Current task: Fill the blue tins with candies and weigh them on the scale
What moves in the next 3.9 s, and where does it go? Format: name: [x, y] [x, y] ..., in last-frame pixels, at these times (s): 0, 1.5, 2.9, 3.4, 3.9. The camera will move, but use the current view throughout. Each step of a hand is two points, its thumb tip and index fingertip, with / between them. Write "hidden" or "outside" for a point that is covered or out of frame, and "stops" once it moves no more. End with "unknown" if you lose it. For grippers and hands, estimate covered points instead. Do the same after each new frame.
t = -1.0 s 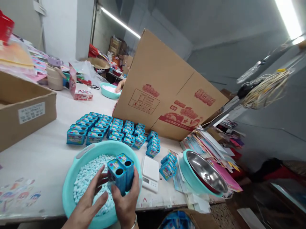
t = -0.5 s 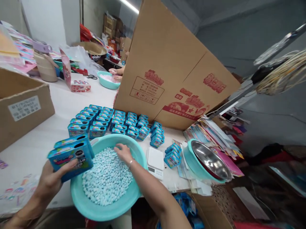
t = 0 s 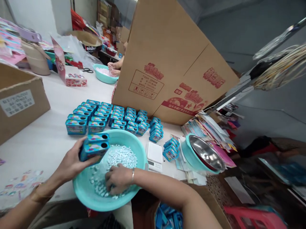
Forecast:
pair of blue tins: [95, 146] [111, 152] [106, 154] [101, 147] [106, 156]
pale blue candies: [114, 169] [123, 149] [111, 174] [97, 180] hidden
left hand: [98, 155]/[93, 140] [111, 160]/[112, 144] [102, 162]/[107, 146] [105, 154]/[101, 137] [104, 164]/[105, 146]
right hand: [109, 194]/[108, 190] [124, 139]/[122, 139] [101, 185]/[109, 168] [90, 165]/[86, 168] unknown

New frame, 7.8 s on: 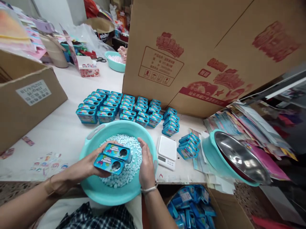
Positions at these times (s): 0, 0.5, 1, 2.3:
pair of blue tins: [113, 158] [102, 152] [103, 140] [119, 150]
pale blue candies: [122, 170] [117, 167] [102, 177] [116, 172]
left hand: [112, 173]/[119, 144] [103, 165]/[109, 138] [104, 151]/[105, 130] [118, 157]/[117, 139]
right hand: [142, 143]/[135, 138] [113, 167]/[117, 159] [90, 166]/[97, 168] [144, 139]/[143, 139]

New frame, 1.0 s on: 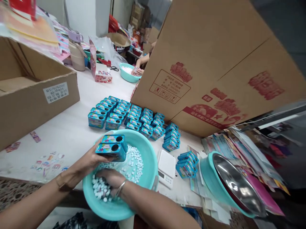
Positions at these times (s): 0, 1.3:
pair of blue tins: [112, 147] [125, 159]
pale blue candies: [104, 186] [120, 183]
left hand: [113, 158]/[113, 136] [123, 167]/[124, 148]
right hand: [93, 172]/[99, 175] [153, 152]/[151, 152]

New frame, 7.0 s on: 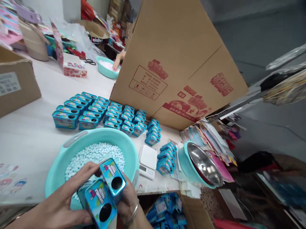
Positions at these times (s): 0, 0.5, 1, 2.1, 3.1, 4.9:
pair of blue tins: [104, 193] [57, 157] [69, 153] [68, 153] [94, 161] [82, 153]
pale blue candies: [91, 162] [91, 162] [100, 181] [76, 194] [114, 161] [85, 187]
left hand: [84, 212]/[97, 166] [71, 157]/[64, 142] [76, 151]/[69, 140] [80, 153]/[61, 138] [93, 168]/[99, 149] [85, 159]/[81, 140]
right hand: [112, 166]/[104, 170] [102, 144]/[105, 144] [91, 189]/[94, 186] [70, 159]/[60, 161] [121, 147]/[121, 144] [67, 187]/[77, 183]

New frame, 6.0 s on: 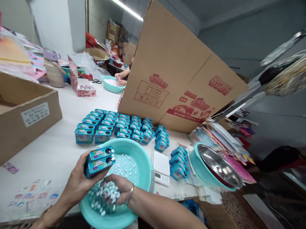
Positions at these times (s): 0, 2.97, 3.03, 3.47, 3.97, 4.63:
pair of blue tins: [100, 162] [97, 169] [94, 168] [115, 173] [119, 173] [122, 174]
pale blue candies: [108, 193] hidden hidden [135, 170] [130, 170] [117, 200]
left hand: [105, 166]/[96, 152] [103, 174]/[92, 158] [102, 174]/[92, 157] [114, 180]/[114, 160] [119, 181]/[119, 161] [126, 186]/[126, 162]

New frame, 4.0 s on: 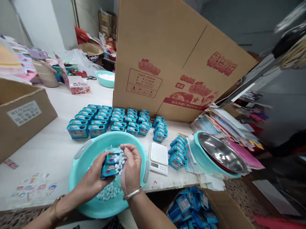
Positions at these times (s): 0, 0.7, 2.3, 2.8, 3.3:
pair of blue tins: [111, 164] [113, 165] [98, 152] [104, 161] [107, 167]
pale blue candies: [120, 161] [107, 190] [100, 186] [120, 170] [138, 157]
left hand: [112, 172]/[111, 153] [116, 176]/[117, 153] [101, 160]/[98, 140] [102, 167]/[106, 150] [108, 178]/[111, 153]
right hand: [126, 147]/[124, 147] [121, 147]/[118, 150] [97, 173]/[99, 175] unknown

